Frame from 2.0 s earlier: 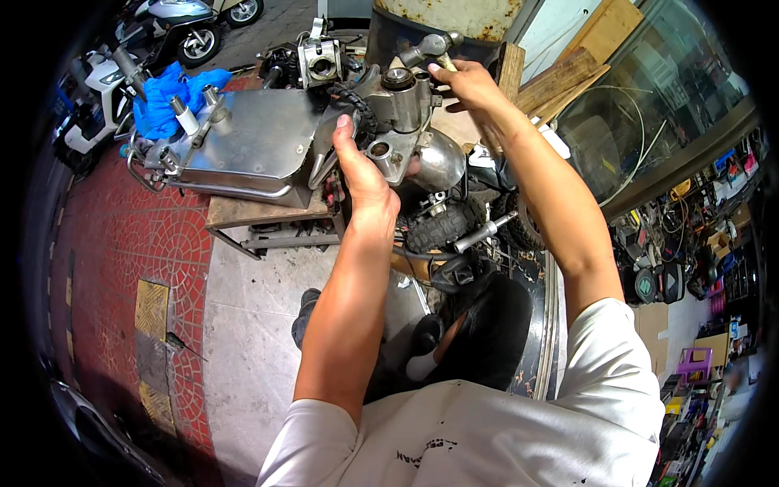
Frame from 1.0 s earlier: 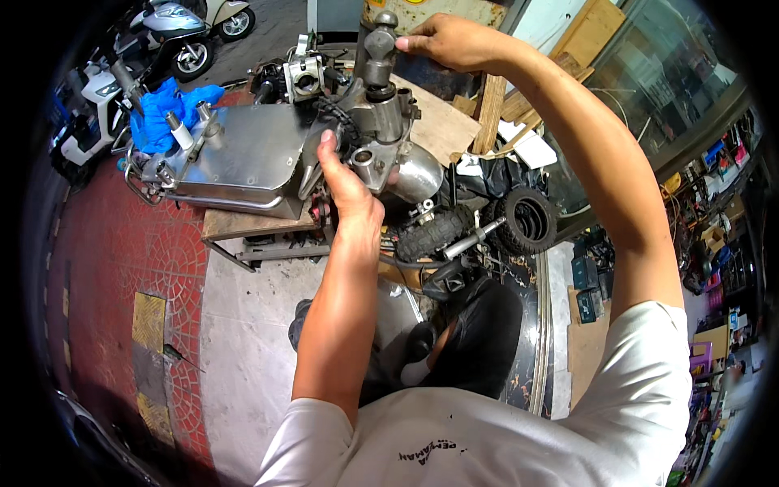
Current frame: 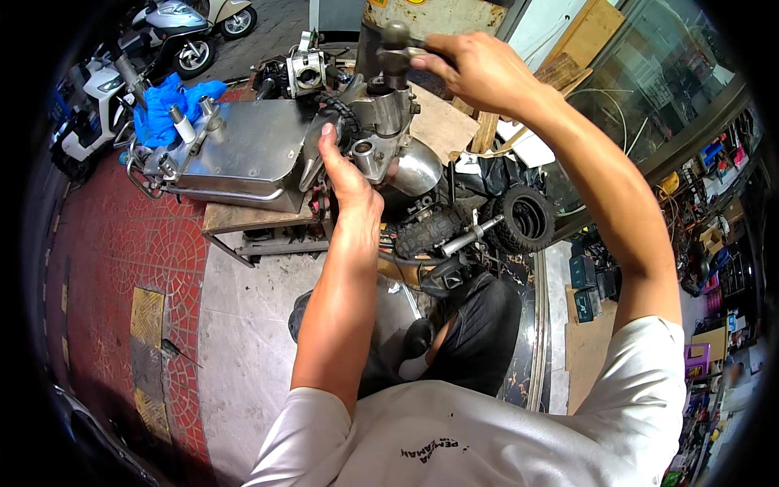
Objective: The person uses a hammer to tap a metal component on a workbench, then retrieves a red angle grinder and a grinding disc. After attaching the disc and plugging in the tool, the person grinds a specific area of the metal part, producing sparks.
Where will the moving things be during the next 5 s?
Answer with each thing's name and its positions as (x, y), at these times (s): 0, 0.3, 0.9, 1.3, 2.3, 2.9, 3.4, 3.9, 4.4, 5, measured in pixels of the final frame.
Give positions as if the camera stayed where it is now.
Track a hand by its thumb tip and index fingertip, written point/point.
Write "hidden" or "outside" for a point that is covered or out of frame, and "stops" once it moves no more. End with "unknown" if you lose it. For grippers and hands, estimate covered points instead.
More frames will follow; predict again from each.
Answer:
ball-peen hammer: (403, 58) (514, 160) (495, 370) (506, 371) (547, 375) hidden hidden hidden hidden hidden
left hand: (324, 127)/(362, 122) (329, 127)/(384, 141) (320, 122)/(371, 162) (315, 133)/(374, 191) (203, 237)/(196, 278) (572, 234)/(565, 248) (622, 219)/(612, 232) (628, 187)/(618, 204) (657, 198)/(658, 212) (671, 198)/(656, 193)
right hand: (417, 61)/(435, 60) (517, 177)/(522, 181) (480, 387)/(498, 377) (476, 391)/(496, 376) outside (567, 478)/(565, 479) (629, 419)/(625, 418) (691, 320)/(690, 327) (672, 324)/(671, 332) (679, 322)/(676, 323)

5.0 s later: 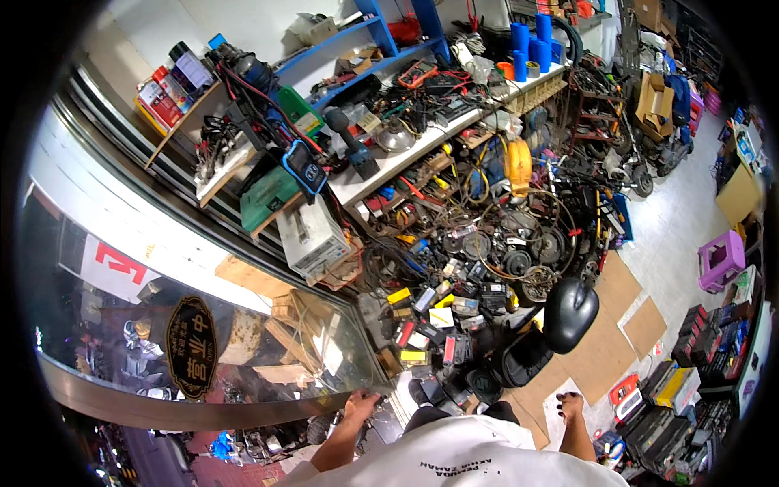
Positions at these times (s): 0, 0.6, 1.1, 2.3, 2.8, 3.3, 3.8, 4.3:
red angle grinder with cord: hidden hidden hidden hidden hidden (331, 9) (463, 277) (483, 321)
wire brush wheel: hidden hidden hidden hidden hidden hidden (487, 227) (504, 268)
grinder lock nut: hidden hidden hidden hidden hidden hidden (487, 226) (503, 268)
left hand: (376, 394)/(366, 394) (373, 381)/(371, 388) (371, 370)/(360, 373) (335, 225)/(310, 219) (333, 226)/(310, 220) (335, 229)/(311, 223) (320, 223)/(311, 227) (455, 334)/(453, 308)
right hand: (562, 396)/(562, 394) (558, 417)/(554, 418) (568, 392)/(561, 395) (264, 34)/(271, 40) (265, 41)/(269, 40) outside (481, 273)/(462, 251) (505, 317)/(482, 297)

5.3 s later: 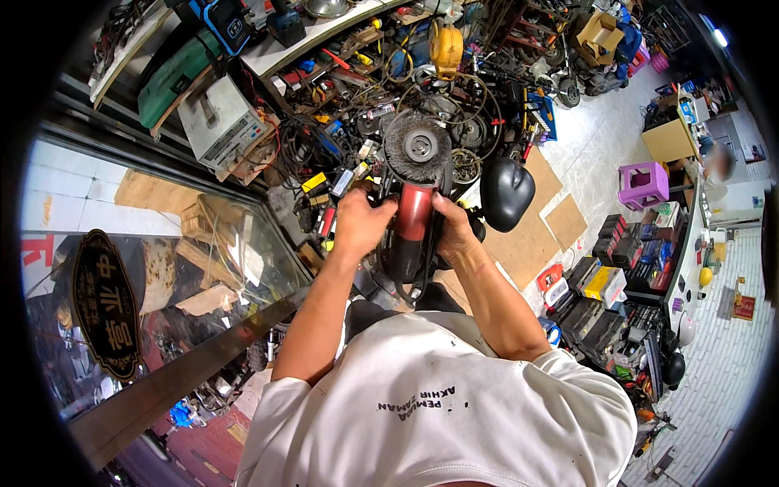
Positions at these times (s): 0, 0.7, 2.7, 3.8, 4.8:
red angle grinder with cord: (414, 207) (425, 211) (311, 268) (347, 467) (271, 369)
wire brush wheel: (419, 146) (433, 151) (316, 243) (322, 467) (216, 375)
grinder lock nut: (420, 146) (434, 151) hidden hidden (214, 376)
left hand: (391, 202)/(380, 189) (403, 211)/(397, 199) (312, 273)/(297, 266) (349, 458)/(346, 461) (267, 346)/(243, 342)
right hand: (435, 195)/(409, 188) (449, 199)/(417, 193) (675, 178)/(666, 176) (665, 217)/(623, 194) (508, 241)/(500, 235)

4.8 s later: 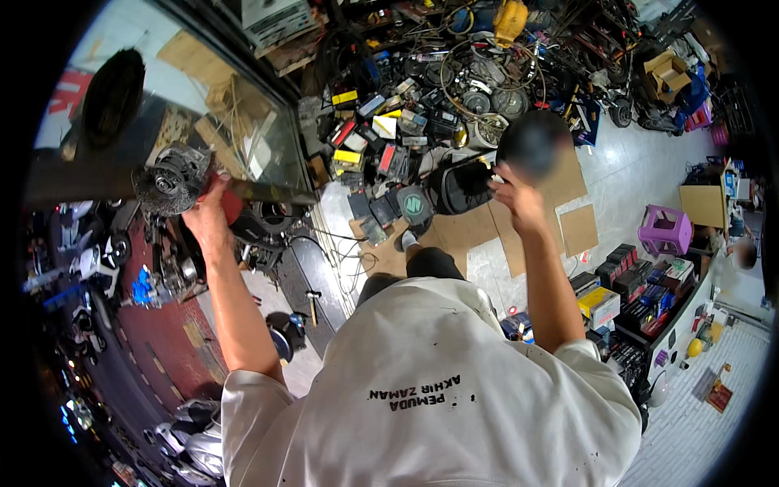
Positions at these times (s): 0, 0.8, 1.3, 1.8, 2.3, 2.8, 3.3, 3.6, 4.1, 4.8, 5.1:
red angle grinder with cord: (219, 203) (370, 65) (408, 87) (374, 73) (372, 64) (376, 64) (383, 56) (384, 58) (386, 58) (403, 60) (414, 69)
wire brush wheel: (167, 185) (328, 42) (391, 65) (360, 55) (361, 49) (368, 45) (389, 37) (392, 37) (400, 40) (427, 47) (439, 54)
yellow-orange needle-nose pliers: hidden hidden hidden hidden hidden (410, 27) (404, 39) (407, 42) (405, 41) (424, 29) (429, 33)
grinder lock nut: (164, 185) (326, 39) (392, 65) (360, 55) (361, 48) (368, 44) (388, 36) (392, 37) (399, 40) (428, 48) (439, 53)
left hand: (225, 176)/(206, 165) (368, 48)/(357, 45) (411, 74)/(398, 75) (373, 65)/(368, 62) (363, 59)/(364, 58) (376, 55)/(365, 52) (389, 49)/(373, 36) (391, 49)/(373, 35) (396, 51)/(380, 34) (422, 57)/(407, 39) (429, 70)/(413, 47)
right hand: (508, 167)/(502, 165) (486, 92)/(484, 97) (407, 37)/(411, 43) (373, 20)/(384, 17) (370, 13)/(378, 13) (421, 19)/(410, 28) (421, 32)/(414, 46) (424, 42)/(414, 53) (426, 36)/(415, 48) (453, 24)/(439, 34) (462, 28)/(452, 39)

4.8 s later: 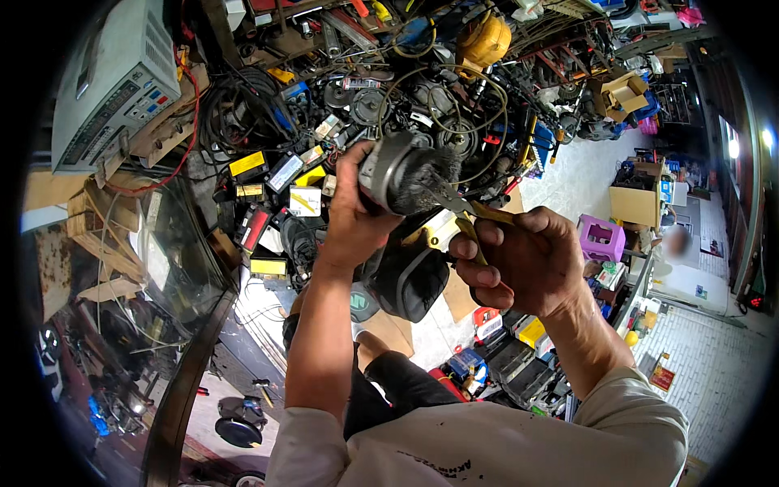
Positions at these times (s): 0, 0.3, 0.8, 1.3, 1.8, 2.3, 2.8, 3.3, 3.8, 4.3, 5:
red angle grinder with cord: (377, 205) (390, 208) (395, 214) (324, 217) (322, 212) (355, 214) (373, 220) (375, 228) (372, 216) (350, 195) (324, 196)
wire brush wheel: (426, 178) (440, 182) (441, 195) (312, 142) (305, 131) (349, 135) (358, 143) (365, 144) (358, 141) (352, 73) hidden
yellow-orange needle-nose pliers: (472, 220) (476, 217) (478, 209) (383, 114) (295, 35) stops
grinder lock nut: (427, 180) (439, 181) (369, 159) (310, 145) (327, 139) (349, 132) (362, 142) (371, 147) hidden hidden hidden
left hand: (418, 207)/(380, 143) (418, 211)/(388, 157) (412, 224)/(388, 169) (330, 185)/(297, 162) (323, 176)/(296, 154) (364, 182)/(332, 155) (378, 177)/(342, 157) (386, 195)/(347, 163) (381, 189)/(345, 158) (354, 168)/(314, 151) (319, 171)/(304, 165)
right hand: (533, 210)/(503, 240) (536, 209)/(516, 241) (500, 242)/(497, 225) (372, 114)/(391, 123) (302, 164)/(305, 129) (351, 156)/(373, 140) (360, 184)/(372, 157) (372, 157)/(378, 142) (381, 126)/(385, 133) (369, 67)/(376, 78) (322, 32)/(319, 44)

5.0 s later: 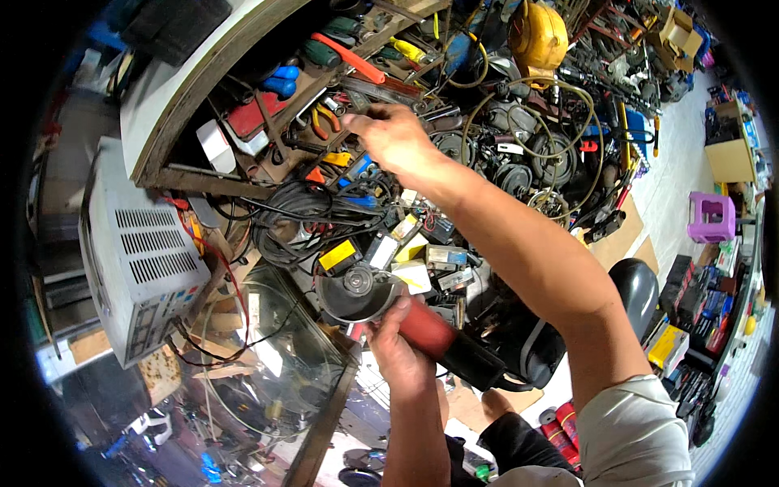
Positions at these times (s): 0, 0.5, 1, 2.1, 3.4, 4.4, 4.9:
red angle grinder with cord: (419, 326) (440, 324) (449, 324) (456, 319) (469, 315) (458, 306) (474, 327)
left hand: (405, 303)/(388, 288) (430, 301)/(427, 289) (446, 302)/(437, 291) (454, 297)/(432, 279) (465, 289)/(433, 277) (448, 281)/(417, 272) (470, 293)/(438, 267)
right hand: (345, 118)/(351, 132) (413, 164)/(412, 177) (452, 174)/(445, 186) (287, 64)/(286, 67) (264, 57)/(287, 40) outside (451, 208)/(446, 201)

